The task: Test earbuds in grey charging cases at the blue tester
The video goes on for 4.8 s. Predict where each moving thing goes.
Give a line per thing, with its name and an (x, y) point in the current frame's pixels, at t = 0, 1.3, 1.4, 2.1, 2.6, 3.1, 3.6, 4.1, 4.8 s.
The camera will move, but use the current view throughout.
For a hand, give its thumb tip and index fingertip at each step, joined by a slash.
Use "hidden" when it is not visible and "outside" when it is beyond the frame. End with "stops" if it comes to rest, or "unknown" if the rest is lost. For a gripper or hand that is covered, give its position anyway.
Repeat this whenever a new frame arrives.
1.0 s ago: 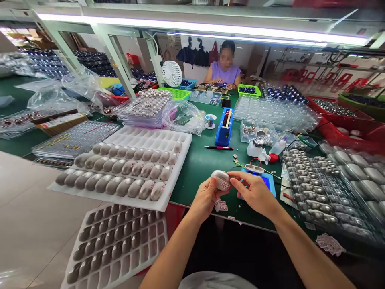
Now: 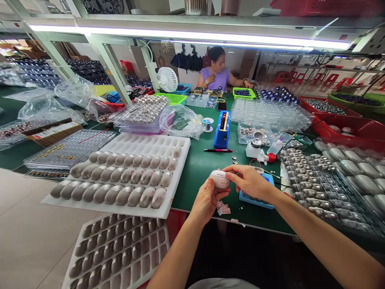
grey earbud charging case: (220, 179) (222, 180) (221, 181) (225, 182) (225, 182) (230, 183) stops
cotton swab: hidden (235, 173) (235, 173) hidden hidden hidden (237, 176) (230, 185) (238, 185)
left hand: (213, 177)/(223, 176) (218, 180)/(225, 182) (217, 180)/(225, 182) (220, 180)/(227, 180) (221, 181)/(227, 181) (227, 188)/(228, 179) (228, 186)/(227, 181) (229, 188)/(226, 184) (231, 190)/(226, 185)
right hand: (225, 175)/(221, 175) (228, 173)/(225, 178) (228, 174)/(225, 179) (227, 176)/(224, 182) (228, 175)/(229, 185) (231, 172)/(229, 167) (239, 173)/(231, 173) (236, 184)/(231, 183) (244, 189)/(239, 187)

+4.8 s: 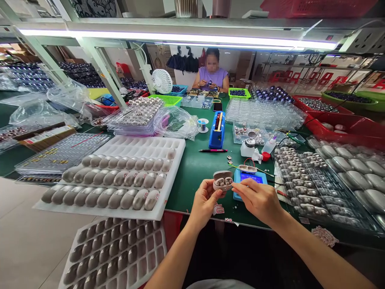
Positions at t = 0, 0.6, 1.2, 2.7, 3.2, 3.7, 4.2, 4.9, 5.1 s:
grey earbud charging case: (223, 181) (225, 182) (212, 176) (217, 177) (219, 179) (220, 179) (220, 178) stops
pair of silver earbuds: (224, 181) (225, 185) (212, 174) (218, 177) (220, 179) (222, 182) (221, 180) (221, 181) (218, 179)
cotton swab: (230, 185) (227, 188) (271, 174) (257, 142) (232, 179) (228, 184) (226, 185) (225, 186) (227, 190)
left hand: (223, 190)/(219, 185) (225, 192)/(221, 187) (212, 181)/(211, 179) (218, 183)/(214, 180) (222, 185)/(215, 182) (225, 188)/(217, 183) (224, 187)/(216, 181) (224, 189)/(216, 183) (222, 186)/(215, 181)
right hand: (236, 188)/(232, 186) (232, 188)/(231, 192) (272, 181)/(269, 182) (262, 148)/(259, 148) (236, 181)/(233, 183) (234, 181)/(232, 185) (234, 186)/(231, 190) (231, 189)/(229, 194) (234, 193)/(231, 196)

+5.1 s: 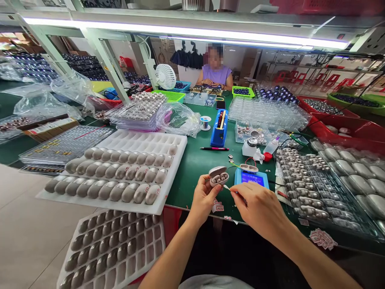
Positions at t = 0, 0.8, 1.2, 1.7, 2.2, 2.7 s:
grey earbud charging case: (218, 176) (215, 175) (206, 172) (220, 180) stops
pair of silver earbuds: (220, 177) (216, 172) (207, 168) (221, 180) (249, 168) (249, 167)
cotton swab: (228, 189) (230, 167) (224, 171) (236, 185) (240, 186) (244, 188)
left hand: (223, 184)/(216, 178) (214, 177)/(214, 178) (204, 174)/(207, 176) (222, 186)/(219, 180) (219, 183)/(219, 179) (225, 185)/(214, 169)
right hand: (235, 192)/(231, 194) (233, 168)/(234, 173) (228, 166)/(226, 168) (226, 178)/(221, 178) (253, 163)/(250, 162) (253, 190)/(248, 185)

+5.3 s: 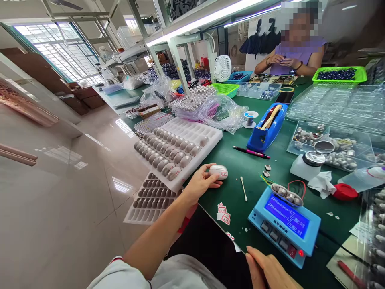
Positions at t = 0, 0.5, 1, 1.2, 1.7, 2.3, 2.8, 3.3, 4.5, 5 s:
grey earbud charging case: (218, 172) (219, 172) (219, 172) (219, 173) (216, 174) (213, 176) (213, 189) (214, 193) (216, 189) (216, 189)
left hand: (220, 173)/(217, 166) (222, 173)/(217, 166) (222, 174)/(217, 166) (221, 175)/(217, 166) (218, 179)/(216, 167) (214, 182)/(214, 169) (209, 193)/(218, 178) (210, 196)/(222, 182) (213, 192)/(222, 178) (216, 199)/(218, 183)

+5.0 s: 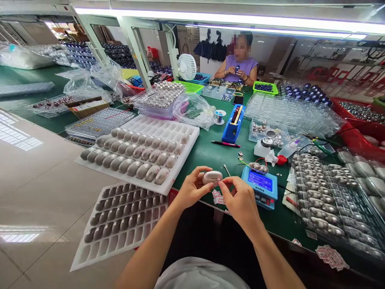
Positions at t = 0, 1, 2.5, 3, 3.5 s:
grey earbud charging case: (212, 177) (208, 193) (208, 192) (209, 189) (209, 186)
left hand: (215, 185)/(212, 172) (215, 185)/(215, 187) (214, 184)/(214, 186) (208, 174)/(214, 181) (208, 175)/(211, 173)
right hand: (221, 183)/(222, 186) (223, 183)/(224, 187) (217, 184)/(219, 188) (214, 190)/(214, 193) (216, 186)/(219, 187)

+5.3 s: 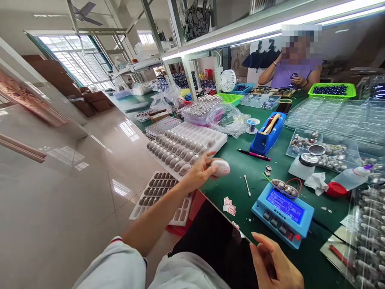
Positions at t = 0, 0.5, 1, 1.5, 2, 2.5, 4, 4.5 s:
grey earbud charging case: (220, 167) (205, 140) (210, 140) (204, 144) stops
pair of silver earbuds: (285, 189) (285, 189) (285, 189) (285, 189) (285, 189) (285, 189) outside outside
left hand: (218, 164)/(216, 150) (206, 140)/(211, 125) (215, 144)/(218, 139) (228, 223)/(231, 229) (219, 234)/(226, 239) (206, 235)/(210, 237) unknown

